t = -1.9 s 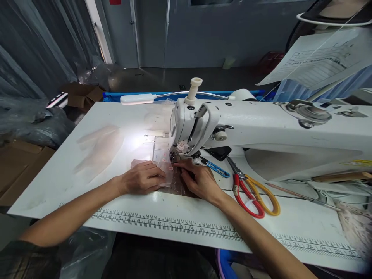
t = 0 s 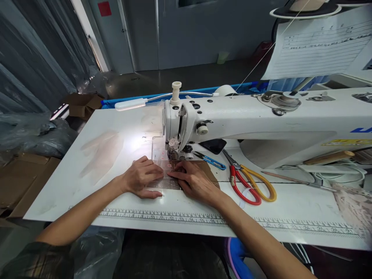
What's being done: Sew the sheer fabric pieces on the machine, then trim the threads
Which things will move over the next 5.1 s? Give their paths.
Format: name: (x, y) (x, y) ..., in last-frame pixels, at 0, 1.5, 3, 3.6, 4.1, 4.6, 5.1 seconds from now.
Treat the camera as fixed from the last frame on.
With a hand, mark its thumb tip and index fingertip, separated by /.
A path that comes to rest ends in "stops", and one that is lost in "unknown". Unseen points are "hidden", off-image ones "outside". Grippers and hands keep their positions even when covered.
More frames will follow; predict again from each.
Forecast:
left hand: (163, 191)/(163, 176) (167, 173)/(165, 163) (166, 167)/(167, 157) (161, 180)/(160, 181) (160, 182)/(162, 183) (157, 186)/(157, 184) (158, 185)/(160, 178)
right hand: (179, 177)/(167, 174) (179, 176)/(167, 174) (180, 174)/(168, 169) (178, 173)/(168, 168) (178, 173)/(168, 167) (178, 173)/(169, 167) (179, 172)/(170, 163)

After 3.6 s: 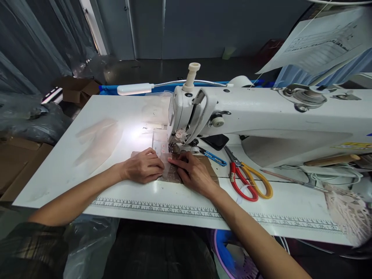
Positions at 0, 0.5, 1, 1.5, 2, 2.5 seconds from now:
sheer pale pink fabric piece: (165, 167) (166, 168) (166, 166) (165, 162) (166, 161) (166, 158)
left hand: (162, 172)/(161, 174) (161, 175)/(162, 175) (157, 178)/(157, 176) (158, 178)/(160, 170) (163, 175)/(164, 164) (165, 171)/(166, 157)

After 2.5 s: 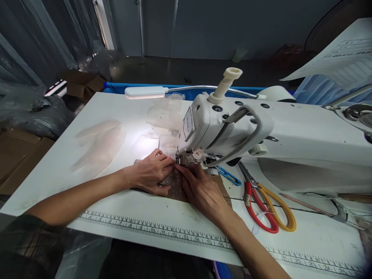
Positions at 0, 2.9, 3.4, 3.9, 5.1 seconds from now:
sheer pale pink fabric piece: (171, 170) (166, 140) (166, 134) (159, 131) (155, 112)
left hand: (170, 186)/(171, 169) (159, 138)/(163, 137) (155, 130)/(165, 129) (157, 140)/(158, 139) (100, 150)/(102, 154)

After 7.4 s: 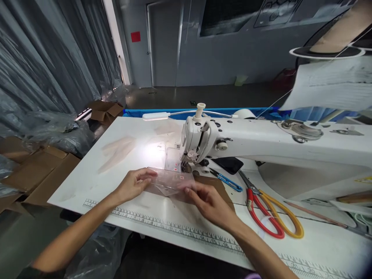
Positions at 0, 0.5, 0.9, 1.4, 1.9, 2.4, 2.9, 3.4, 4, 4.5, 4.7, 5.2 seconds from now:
sheer pale pink fabric piece: (171, 184) (182, 190) (190, 188) (130, 172) stops
sheer pale pink fabric piece: (117, 152) (117, 152) (117, 152) (117, 152) (120, 145) (160, 168) (163, 185) (171, 181) (173, 184) (171, 182) (171, 181) (176, 182)
left hand: (154, 178)/(156, 173) (165, 183)/(169, 172) (179, 172)/(181, 167) (131, 164)/(129, 167) (118, 138)/(118, 139) (150, 155)/(147, 160) (159, 168)/(157, 165) (156, 168)/(154, 164) (184, 206)/(185, 179) (167, 148)/(172, 149) (167, 148)/(174, 149) (184, 194)/(180, 174)
right hand: (184, 189)/(177, 190) (208, 183)/(205, 197) (202, 179)/(196, 181) (170, 188)/(168, 188) (159, 192)/(153, 193) (173, 173)/(167, 169) (175, 176)/(176, 179) (182, 178)/(186, 183) (190, 180)/(192, 185) (188, 178)/(191, 182) (189, 181)/(192, 183) (190, 181)/(189, 183)

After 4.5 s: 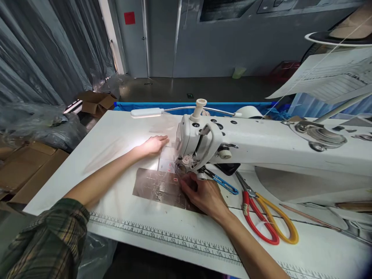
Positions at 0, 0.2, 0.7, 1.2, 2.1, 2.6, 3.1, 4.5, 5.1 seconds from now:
sheer pale pink fabric piece: (164, 184) (164, 184) (167, 187) (170, 190) (173, 186) (169, 188) (169, 187) (170, 188) (168, 185)
left hand: (160, 146)/(165, 147) (160, 146)/(167, 147) (177, 200)/(174, 176) (165, 192)/(169, 195) (166, 185)/(165, 188) (166, 185)/(168, 188) (168, 187)/(169, 188) (167, 187)/(165, 189) (169, 178)/(171, 172)
right hand: (182, 180)/(185, 184) (182, 184)/(186, 185) (183, 185)/(183, 186) (184, 188)/(178, 186) (184, 185)/(172, 176) (182, 186)/(170, 177) (183, 185)/(171, 175) (183, 191)/(170, 185) (183, 192)/(171, 185)

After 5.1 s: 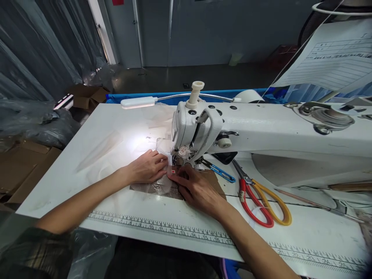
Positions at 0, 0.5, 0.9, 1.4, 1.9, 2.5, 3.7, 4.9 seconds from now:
left hand: (166, 171)/(168, 164) (166, 172)/(169, 161) (167, 174)/(169, 162) (166, 172)/(170, 162) (168, 174)/(170, 161) (170, 175)/(172, 162) stops

